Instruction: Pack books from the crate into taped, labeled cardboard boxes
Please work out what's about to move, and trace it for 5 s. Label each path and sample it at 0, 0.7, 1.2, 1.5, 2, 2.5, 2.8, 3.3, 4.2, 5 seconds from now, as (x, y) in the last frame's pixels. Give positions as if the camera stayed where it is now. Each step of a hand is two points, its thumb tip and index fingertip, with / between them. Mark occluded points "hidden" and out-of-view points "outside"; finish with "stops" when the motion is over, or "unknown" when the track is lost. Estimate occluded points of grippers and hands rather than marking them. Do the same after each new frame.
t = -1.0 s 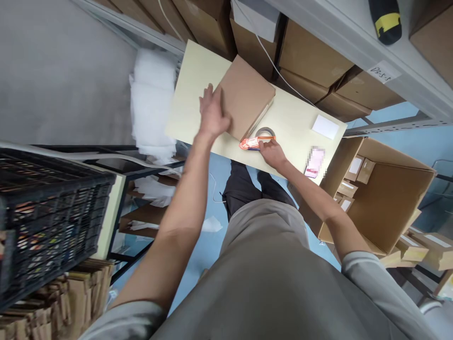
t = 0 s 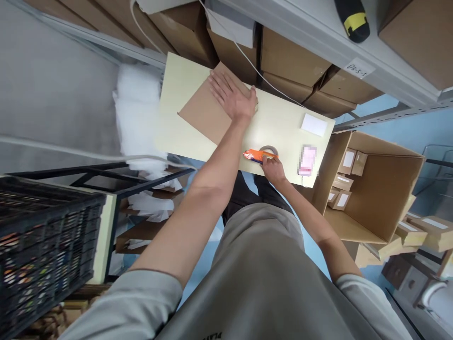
brown cardboard box: (216, 102) (218, 119) (218, 122) (218, 124) (220, 124) (217, 123) (217, 122) (217, 123) (222, 127) (192, 116)
orange and blue tape dispenser: (260, 155) (274, 163) (273, 152) (273, 146) (267, 156) (255, 163) (255, 163) (255, 164) (275, 150) (257, 89)
left hand: (251, 80)/(238, 88) (257, 123)/(249, 96) (252, 137)/(248, 108) (258, 136)/(252, 109) (257, 140)/(258, 127) (250, 150)/(256, 141) (248, 150)/(256, 140) (249, 150)/(255, 142) (245, 159)/(249, 156) (234, 132)/(237, 121)
right hand: (263, 163)/(264, 157) (276, 172)/(278, 165) unknown

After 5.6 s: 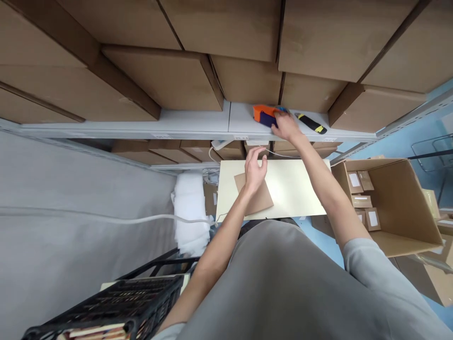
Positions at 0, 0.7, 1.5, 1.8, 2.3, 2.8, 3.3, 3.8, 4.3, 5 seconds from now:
brown cardboard box: (254, 193) (253, 189) (255, 189) (254, 194) (272, 190) (274, 192) (279, 179) stops
left hand: (264, 156)/(267, 150) (269, 200)/(266, 190) (266, 184)/(262, 175) (264, 170)/(260, 171) (256, 189)/(255, 192) (262, 190)/(261, 196) (264, 191)/(263, 189) (269, 197)/(262, 190) (306, 174)/(309, 173) (306, 172)/(306, 172)
right hand: (271, 123)/(273, 115) (281, 206)/(278, 205) (277, 205)/(272, 210) (276, 201)/(269, 202) (295, 189)/(290, 194) (292, 188)/(289, 192) (297, 188)/(296, 187) (303, 194)/(298, 189) (324, 171)/(322, 171) (322, 168)/(319, 171)

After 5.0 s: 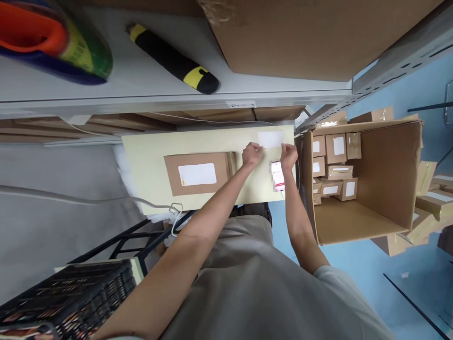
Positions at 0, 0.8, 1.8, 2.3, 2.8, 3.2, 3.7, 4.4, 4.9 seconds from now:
white shipping label: (270, 139) (250, 140) (248, 142) (221, 157) (177, 203) (22, 269) outside outside outside
right hand: (283, 143)/(281, 146) (255, 143)/(256, 149) (260, 132)/(264, 138) (260, 134)/(261, 143) (192, 200)/(212, 200) (56, 259)/(110, 230) outside outside outside

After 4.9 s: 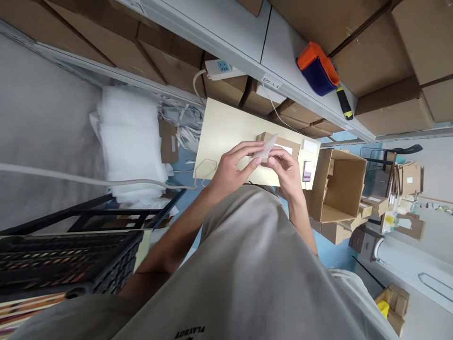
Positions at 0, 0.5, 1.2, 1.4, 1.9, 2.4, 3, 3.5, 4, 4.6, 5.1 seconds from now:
white shipping label: (266, 148) (268, 153) (259, 159) (243, 152) (148, 159) (177, 149) (287, 148) (307, 167) (303, 171) (299, 174) (293, 170)
label backing paper: hidden hidden hidden (260, 161) (229, 140) (191, 126) hidden hidden hidden hidden hidden
left hand: (263, 159)/(268, 150) (266, 163)/(271, 156) (254, 152)/(251, 156) (227, 146)/(225, 151) (126, 166)/(138, 175) (161, 151)/(168, 159) (284, 164)/(283, 165) (303, 179)/(303, 178) (301, 181)/(304, 183) (293, 179)/(297, 180) (280, 175)/(282, 173)
right hand: (268, 159)/(265, 157) (269, 158)/(266, 160) (267, 162)/(266, 166) (271, 163)/(271, 167) (232, 133)/(238, 139) (200, 122)/(200, 126) (297, 151)/(290, 155) (311, 153)/(308, 154) (304, 157)/(299, 157) (299, 164)/(297, 165) (301, 162)/(302, 164)

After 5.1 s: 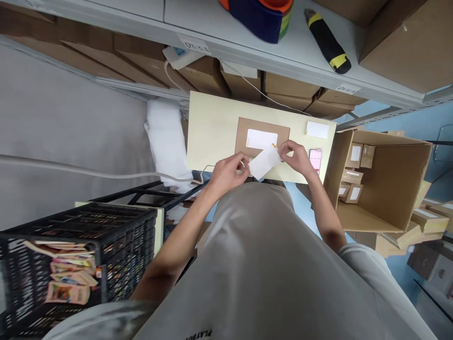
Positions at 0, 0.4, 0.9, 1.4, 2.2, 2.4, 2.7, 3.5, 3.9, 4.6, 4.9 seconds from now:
white shipping label: (265, 161) (253, 160) (260, 155) (261, 146) (260, 132) (260, 134) (260, 138) stops
left hand: (246, 168)/(247, 166) (248, 155)/(245, 148) (253, 150)/(252, 149) (251, 147)/(247, 148) (246, 133)/(246, 135) (249, 137)/(247, 138) (247, 140)/(245, 141) (247, 140)/(247, 141) (246, 140)/(246, 141) (253, 143)/(248, 142) (253, 138)/(248, 141)
right hand: (277, 151)/(281, 153) (262, 165)/(261, 170) (268, 160)/(271, 164) (274, 154)/(277, 158) (278, 137)/(282, 136) (277, 136)/(278, 135) (273, 136)/(274, 137) (274, 140)/(277, 145) (274, 140)/(276, 146) (270, 144)/(275, 146) (273, 140)/(275, 145)

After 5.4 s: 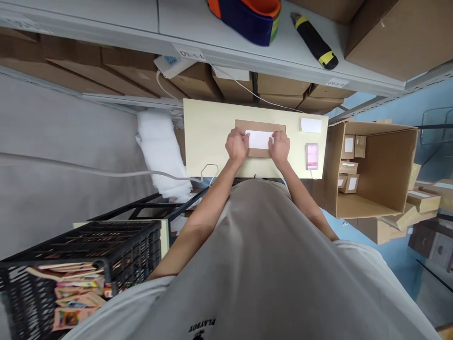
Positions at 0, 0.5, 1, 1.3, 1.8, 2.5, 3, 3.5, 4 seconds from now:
brown cardboard box: (260, 140) (260, 140) (260, 140) (260, 140) (260, 140) (264, 141) (274, 165) (282, 182) (349, 189)
white shipping label: (259, 140) (258, 139) (258, 139) (258, 139) (259, 139) (263, 127) (292, 142) (322, 157) (354, 173)
left hand: (249, 134)/(247, 135) (258, 144)/(250, 130) (260, 150)/(258, 136) (262, 151)/(260, 138) (262, 147)/(256, 135) (237, 146)/(233, 144) (253, 164)/(249, 163) (261, 179)/(258, 175) (327, 190)/(321, 179)
right hand: (268, 136)/(269, 136) (263, 142)/(266, 130) (262, 142)/(265, 131) (262, 142)/(265, 130) (263, 144)/(266, 131) (282, 153)/(286, 142) (294, 164)/(295, 162) (299, 188)/(306, 179) (362, 199)/(369, 189)

